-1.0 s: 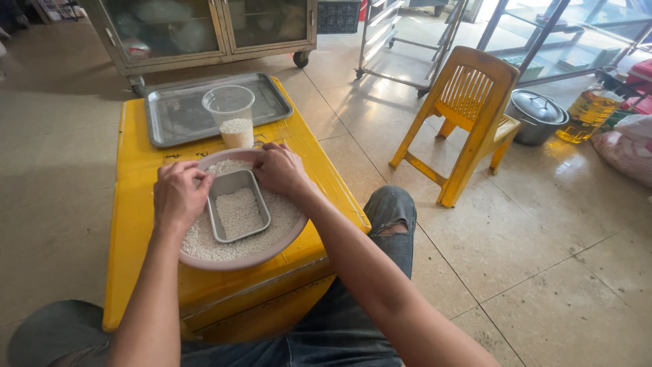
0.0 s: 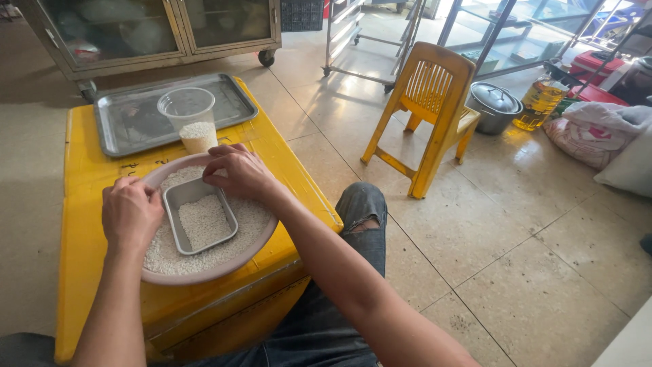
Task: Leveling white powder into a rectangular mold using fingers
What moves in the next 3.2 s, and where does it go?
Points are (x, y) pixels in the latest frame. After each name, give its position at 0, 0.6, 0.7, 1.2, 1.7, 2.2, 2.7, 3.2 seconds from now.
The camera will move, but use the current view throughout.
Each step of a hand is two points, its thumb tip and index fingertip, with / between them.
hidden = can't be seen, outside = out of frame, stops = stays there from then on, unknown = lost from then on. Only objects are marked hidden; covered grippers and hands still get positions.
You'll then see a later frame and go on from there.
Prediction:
left hand: (159, 192)/(152, 196) (159, 192)/(153, 193) (159, 191)/(152, 193) (172, 187)/(163, 190) (173, 187)/(167, 188) (159, 198)/(157, 197) (158, 197)/(155, 197) (167, 189)/(162, 190)
right hand: (207, 181)/(204, 178) (213, 171)/(209, 167) (215, 170)/(211, 166) (216, 177)/(211, 173) (221, 178)/(216, 175) (213, 176)/(210, 171) (205, 175)/(207, 171) (214, 178)/(211, 174)

